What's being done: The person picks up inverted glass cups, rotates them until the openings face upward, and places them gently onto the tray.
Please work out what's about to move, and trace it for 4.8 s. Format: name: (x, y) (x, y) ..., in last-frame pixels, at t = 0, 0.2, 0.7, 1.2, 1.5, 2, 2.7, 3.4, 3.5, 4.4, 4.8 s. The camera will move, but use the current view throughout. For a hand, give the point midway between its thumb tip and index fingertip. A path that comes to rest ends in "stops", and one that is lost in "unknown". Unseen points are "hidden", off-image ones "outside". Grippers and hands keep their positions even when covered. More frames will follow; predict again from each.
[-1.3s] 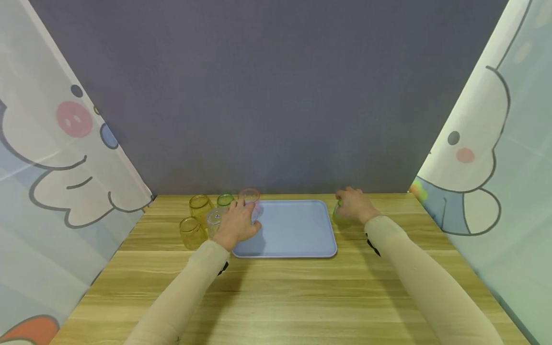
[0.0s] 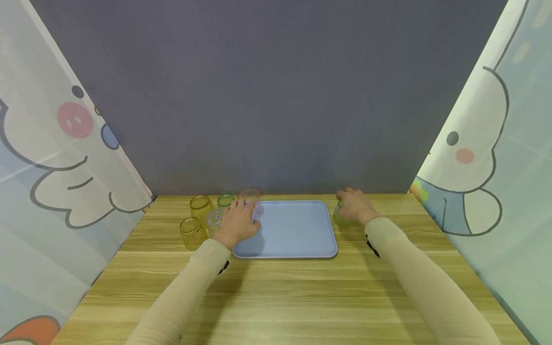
green glass cup: (343, 210) (343, 210) (344, 210) (343, 209) (343, 210) (341, 210) (335, 213) (326, 215) (324, 216) (312, 220) (308, 222)
left hand: (253, 216) (253, 215) (251, 216) (244, 216) (241, 215) (243, 212) (252, 215) (254, 215) (255, 216) (268, 220) (273, 224)
right hand: (342, 205) (342, 206) (342, 206) (342, 207) (343, 207) (342, 204) (341, 204) (332, 209) (330, 209) (322, 213) (319, 216)

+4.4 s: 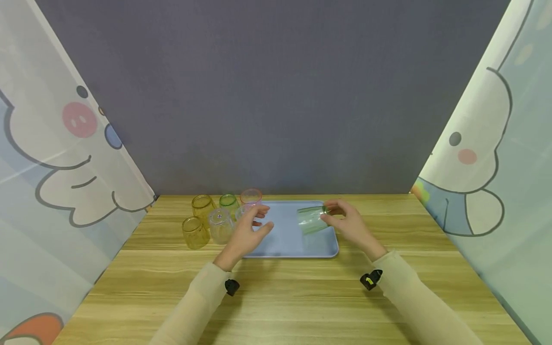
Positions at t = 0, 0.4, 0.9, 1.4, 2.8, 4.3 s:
green glass cup: (314, 219) (310, 222) (306, 223) (302, 223) (293, 227) (288, 221)
left hand: (270, 219) (275, 223) (276, 222) (279, 222) (281, 223) (276, 216)
right hand: (324, 212) (321, 216) (318, 217) (313, 219) (305, 222) (312, 242)

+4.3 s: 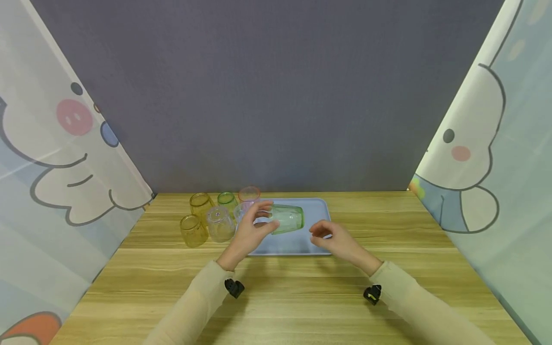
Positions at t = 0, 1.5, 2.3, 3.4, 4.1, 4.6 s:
green glass cup: (286, 218) (279, 212) (277, 207) (276, 200) (274, 195) (273, 195)
left hand: (275, 214) (278, 209) (278, 206) (280, 198) (277, 192) (278, 192)
right hand: (311, 240) (320, 261) stops

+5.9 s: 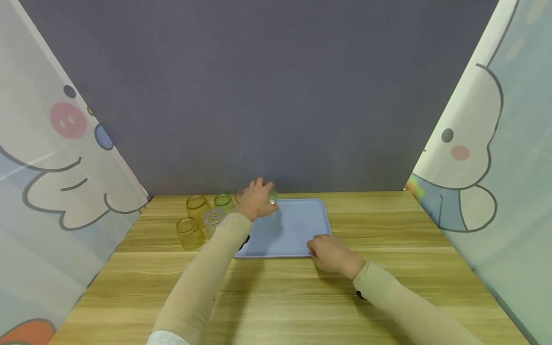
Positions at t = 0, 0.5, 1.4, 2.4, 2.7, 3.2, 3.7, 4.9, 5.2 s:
left hand: (274, 197) (274, 199) (274, 197) (275, 199) (276, 199) (278, 206) (275, 212) (231, 217) (222, 217)

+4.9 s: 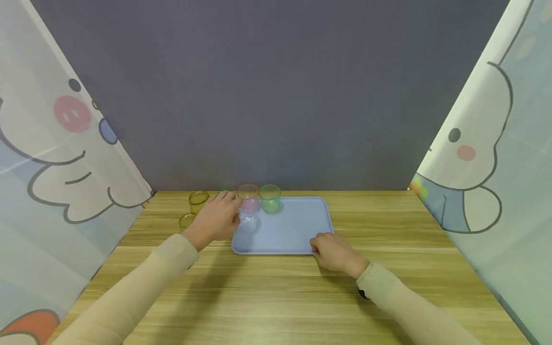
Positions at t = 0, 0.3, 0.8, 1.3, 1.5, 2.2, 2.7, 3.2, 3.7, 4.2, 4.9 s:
clear glass cup: (218, 220) (218, 220) (218, 220) (218, 220) (218, 220) (219, 221) (219, 221) (219, 221) (218, 219) (220, 210) (226, 203)
left hand: (234, 213) (224, 213) (220, 211) (223, 211) (222, 212) (221, 214) (220, 213) (217, 214) (214, 213) (214, 205) (219, 199)

